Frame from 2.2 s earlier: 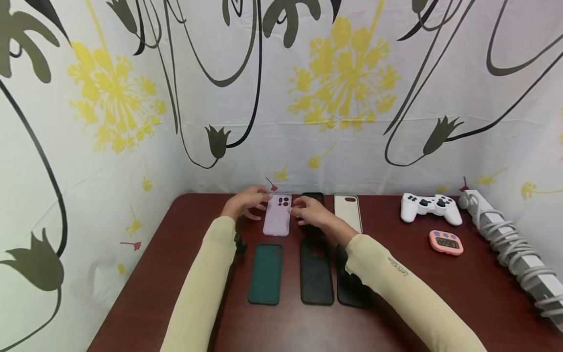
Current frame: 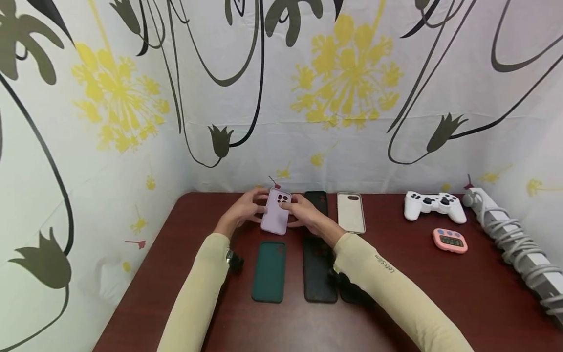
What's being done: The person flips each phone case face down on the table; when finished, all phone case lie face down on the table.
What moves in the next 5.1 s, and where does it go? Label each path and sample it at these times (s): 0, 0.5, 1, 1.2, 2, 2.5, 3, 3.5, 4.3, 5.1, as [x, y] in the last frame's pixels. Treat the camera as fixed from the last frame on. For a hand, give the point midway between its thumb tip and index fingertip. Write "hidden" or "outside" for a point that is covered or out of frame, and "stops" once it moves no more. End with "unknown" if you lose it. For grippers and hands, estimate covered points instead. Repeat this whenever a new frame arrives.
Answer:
left hand: [273, 198] [279, 198] [284, 197] [285, 198] [285, 203] [288, 205] [284, 202] [281, 206] [277, 202] [277, 204]
right hand: [290, 200] [292, 198] [288, 200] [289, 199] [290, 198] [290, 198] [292, 198] [292, 199] [293, 208] [291, 216]

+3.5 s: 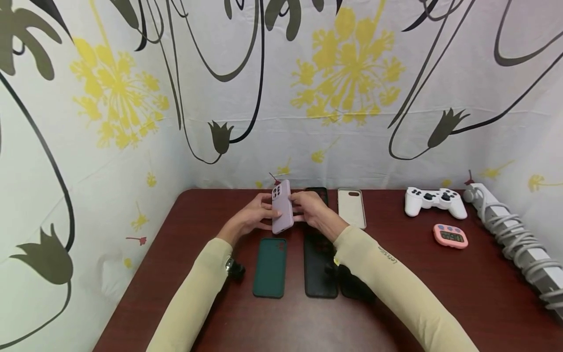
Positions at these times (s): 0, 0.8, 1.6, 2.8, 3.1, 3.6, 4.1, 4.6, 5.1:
left hand: [282, 203] [278, 199] [277, 201] [275, 204] [273, 202] [297, 189] [308, 197] stops
right hand: [293, 195] [294, 205] [292, 212] [292, 211] [300, 204] [325, 195] [329, 204] [327, 208] [327, 200]

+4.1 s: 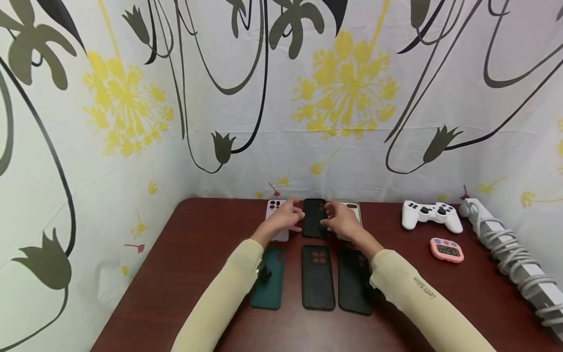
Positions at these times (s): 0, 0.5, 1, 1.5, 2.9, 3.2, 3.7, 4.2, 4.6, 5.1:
left hand: [307, 206] [309, 206] [306, 206] [305, 206] [324, 210] [325, 212] [326, 216] [325, 214] [319, 214] [312, 210]

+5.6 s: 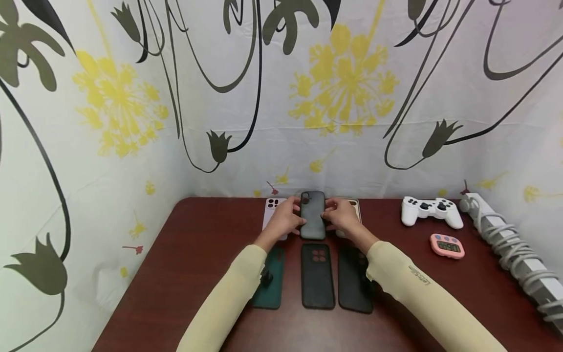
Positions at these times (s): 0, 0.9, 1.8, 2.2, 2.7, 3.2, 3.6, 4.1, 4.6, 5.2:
left hand: [310, 210] [308, 215] [310, 211] [324, 206] [346, 210] [346, 210] [342, 207] [339, 207] [344, 204] [358, 206]
right hand: [328, 208] [326, 213] [331, 208] [353, 205] [364, 211] [363, 213] [358, 211] [359, 207] [358, 207] [362, 204]

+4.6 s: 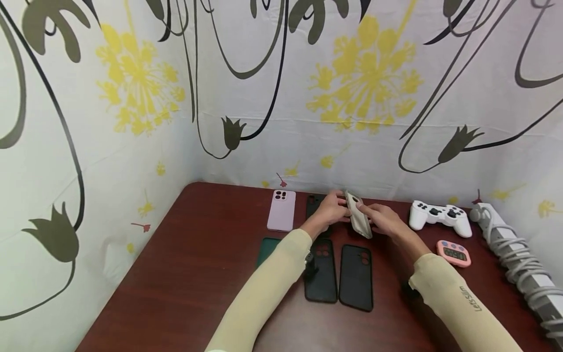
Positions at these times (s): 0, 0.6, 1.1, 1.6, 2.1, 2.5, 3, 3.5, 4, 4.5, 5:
cream phone case: [358, 215] [364, 214] [369, 213] [371, 214] [371, 214] [370, 214] [367, 212] [364, 213] [361, 216] [358, 218] [357, 217]
left hand: [353, 202] [367, 205] [375, 208] [376, 209] [374, 213] [371, 213] [367, 214] [361, 213] [356, 213] [353, 214] [349, 212]
right hand: [367, 206] [371, 204] [372, 205] [374, 204] [379, 204] [376, 205] [377, 202] [377, 206] [374, 214] [372, 217] [371, 217]

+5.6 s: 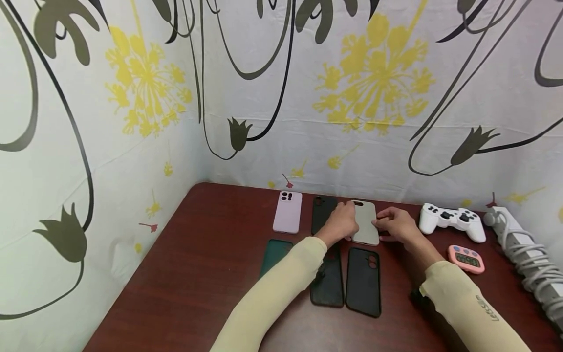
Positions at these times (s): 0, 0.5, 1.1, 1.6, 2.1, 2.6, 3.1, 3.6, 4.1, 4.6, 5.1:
black phone case: [363, 282] [363, 282] [363, 282] [363, 282] [363, 283] [370, 291] [373, 291] [380, 290] [384, 289] [380, 287] [374, 285]
left hand: [359, 214] [357, 213] [367, 230] [374, 253] [375, 262] [380, 282] [378, 278] [381, 278] stops
right hand: [379, 220] [381, 217] [392, 238] [387, 259] [390, 272] [395, 280] [400, 278] [406, 276] [407, 271] [397, 270] [389, 273]

